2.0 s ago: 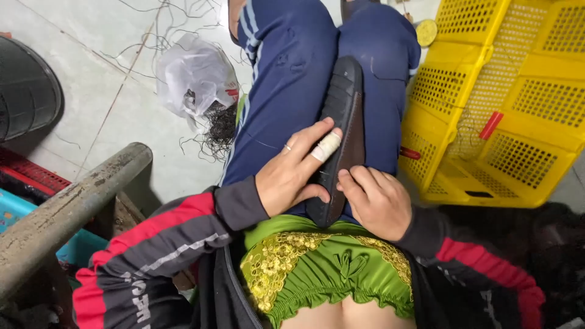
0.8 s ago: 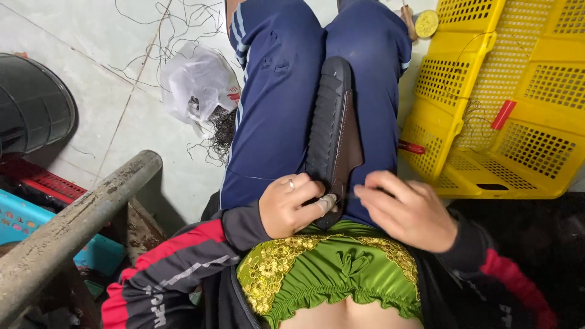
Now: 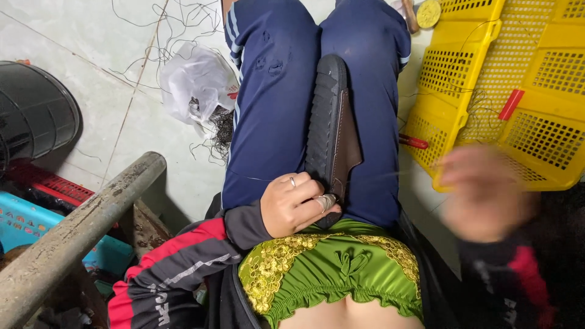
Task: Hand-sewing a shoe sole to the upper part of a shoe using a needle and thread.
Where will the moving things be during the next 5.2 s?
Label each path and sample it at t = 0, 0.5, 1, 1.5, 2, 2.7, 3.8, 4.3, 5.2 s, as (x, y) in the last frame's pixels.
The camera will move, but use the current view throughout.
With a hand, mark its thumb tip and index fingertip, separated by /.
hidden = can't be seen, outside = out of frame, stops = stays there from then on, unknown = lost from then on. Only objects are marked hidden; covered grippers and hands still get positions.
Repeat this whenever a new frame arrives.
wooden-handled sewing awl needle: (361, 193) (373, 208) (373, 193) (373, 177) (352, 178) (387, 187) (387, 205) (371, 172) (348, 170)
thin dark sewing thread: (384, 175) (344, 191) (294, 134) hidden hidden (357, 181) (348, 183) (262, 120) (261, 132)
left hand: (339, 203)/(333, 199) (318, 184)/(332, 195) (260, 81)/(259, 110) (330, 191)/(327, 118) (327, 190)/(310, 185) (340, 192)/(348, 178) (340, 114)/(359, 132) (321, 160)/(328, 100) (332, 191)/(334, 122)
right hand: (454, 179)/(446, 185) (366, 211)/(360, 197) (367, 194)/(349, 172) (379, 177)/(342, 160) (352, 188)/(352, 171) (398, 202)/(367, 186) (369, 197)/(360, 189) (375, 182)/(351, 161) (347, 175)/(351, 160)

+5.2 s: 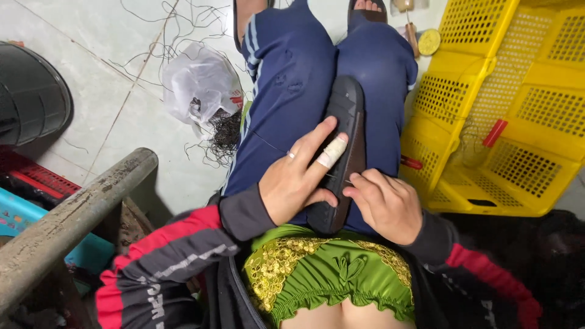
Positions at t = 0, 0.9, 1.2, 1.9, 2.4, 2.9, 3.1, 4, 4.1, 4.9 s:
black-soled brown slide sandal: (341, 154) (340, 146) (341, 145) (343, 144) (362, 143) (344, 156) (345, 152) (340, 147) (339, 153) (341, 147)
wooden-handled sewing awl needle: (351, 183) (358, 189) (360, 191) (541, 132) (387, 212) (380, 186) (385, 181) (352, 176) (351, 177) (363, 195)
thin dark sewing thread: (269, 143) (332, 178) (354, 190) (381, 163) (361, 187) (309, 128) (317, 149) hidden hidden (351, 193)
left hand: (336, 203)/(342, 137) (351, 184)/(345, 162) (338, 191)/(350, 178) (343, 206)/(341, 188) (337, 149)/(362, 162) (284, 37)/(279, 67) (281, 121)/(305, 66) (327, 199)/(329, 193) (323, 174)/(321, 165) (336, 197)/(344, 190)
right hand: (349, 188)/(355, 174) (380, 188)/(378, 190) (375, 197)/(371, 184) (527, 127)/(548, 105) (374, 212)/(366, 201) (371, 199)/(361, 176) (380, 187)/(361, 167) (355, 186)/(354, 164) (354, 187)/(350, 166) (380, 201)/(375, 191)

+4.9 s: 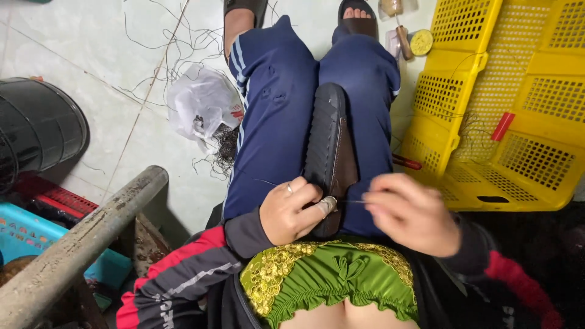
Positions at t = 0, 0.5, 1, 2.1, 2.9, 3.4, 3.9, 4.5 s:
black-soled brown slide sandal: (329, 157) (338, 158) (332, 159) (326, 163) (325, 153) (331, 153) (330, 153) (341, 154)
wooden-handled sewing awl needle: (356, 202) (376, 203) (360, 198) (344, 180) (406, 176) hidden hidden (394, 209)
thin dark sewing thread: (343, 201) (346, 190) hidden hidden (258, 178) (354, 180) (358, 177) (356, 188)
left hand: (328, 207)/(334, 199) (326, 194)/(331, 201) (289, 95)/(307, 117) (330, 200)/(326, 138) (335, 189)/(346, 159) (336, 195)/(333, 190) (342, 197)/(331, 190) (331, 161)/(354, 177)
right hand: (374, 207)/(368, 198) (360, 209)/(357, 169) (353, 198)/(348, 183) (351, 182)/(340, 168) (417, 192)/(387, 166) (494, 162)/(501, 155) (423, 190)/(428, 188) (377, 204)/(368, 198)

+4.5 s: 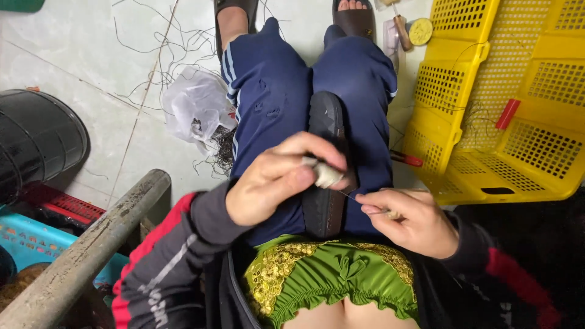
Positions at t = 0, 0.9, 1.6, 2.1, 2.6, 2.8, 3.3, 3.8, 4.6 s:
black-soled brown slide sandal: (326, 164) (316, 162) (325, 162) (317, 156) (322, 156) (324, 156) (324, 156) (326, 167) (317, 162)
wooden-handled sewing awl needle: (388, 213) (358, 172) (348, 182) (383, 186) (487, 169) (360, 177) (376, 192) (393, 210) (363, 168)
thin dark sewing thread: (346, 195) (252, 140) hidden hidden (349, 171) (347, 176) (366, 160) (344, 187) (252, 132)
left hand: (316, 173)/(341, 187) (315, 189)/(311, 136) (314, 191)/(321, 185) (331, 188)/(343, 171) (325, 206)/(325, 192) (326, 202)/(323, 193) (325, 191)/(311, 159) (311, 133)/(327, 162) (314, 184)/(313, 132)
right hand: (371, 208)/(362, 203) (358, 182)/(333, 165) (347, 188)/(347, 167) (387, 202)/(360, 182) (472, 144)/(479, 135) (377, 182)/(373, 173) (454, 140)/(461, 118) (369, 205)/(360, 200) (365, 174)/(336, 155)

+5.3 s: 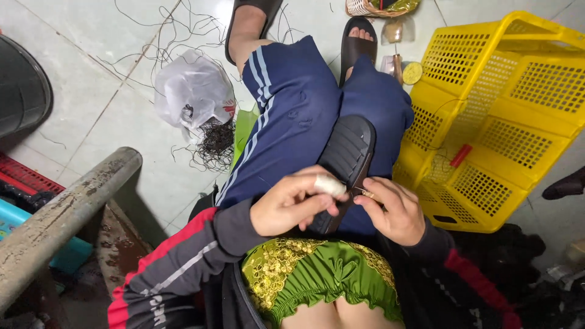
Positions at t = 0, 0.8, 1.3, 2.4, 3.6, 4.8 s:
wooden-handled sewing awl needle: (365, 192) (368, 191) (386, 197) (378, 185) (361, 186) hidden
left hand: (331, 198)/(342, 195) (354, 198)/(349, 197) (350, 200)/(329, 166) (351, 197)/(359, 155) (348, 208)/(328, 202) (351, 198)/(353, 173)
right hand: (357, 198)/(364, 177) (372, 195)/(364, 183) (369, 205)/(382, 166) (377, 189)/(360, 175) (359, 192)/(362, 175) (489, 157)/(492, 148)

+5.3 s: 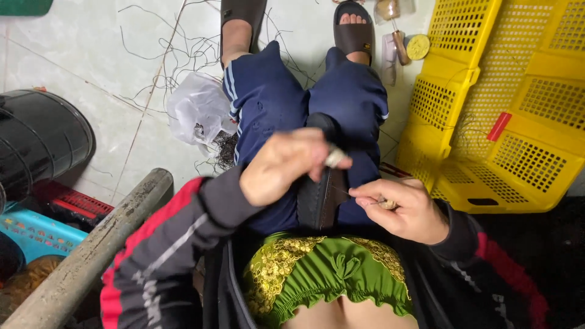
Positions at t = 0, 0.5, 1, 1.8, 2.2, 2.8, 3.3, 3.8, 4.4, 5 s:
black-soled brown slide sandal: (321, 175) (319, 172) (314, 171) (315, 161) (323, 159) (333, 174) (329, 167) (325, 163) (321, 170) (320, 159)
wooden-handled sewing awl needle: (385, 204) (363, 173) (374, 174) (390, 175) (390, 182) (389, 194) (367, 159) (357, 166) (345, 174) (358, 177)
thin dark sewing thread: (342, 190) (292, 158) hidden hidden hidden (352, 181) (295, 143) hidden hidden hidden
left hand: (319, 149)/(322, 182) (272, 146)/(281, 105) (326, 184)/(315, 148) (330, 180)/(346, 159) (327, 192)/(326, 187) (321, 138)/(334, 167) (239, 104)/(245, 75) (325, 171)/(320, 133) (320, 169)/(316, 155) (335, 183)/(335, 180)
right hand: (363, 199)/(355, 198) (361, 180)/(339, 166) (341, 174)/(327, 164) (393, 186)/(361, 172) (436, 201)/(424, 191) (367, 189)/(356, 188) (367, 162)/(341, 154) (356, 164)/(331, 150) (349, 176)/(341, 158) (369, 188)/(352, 179)

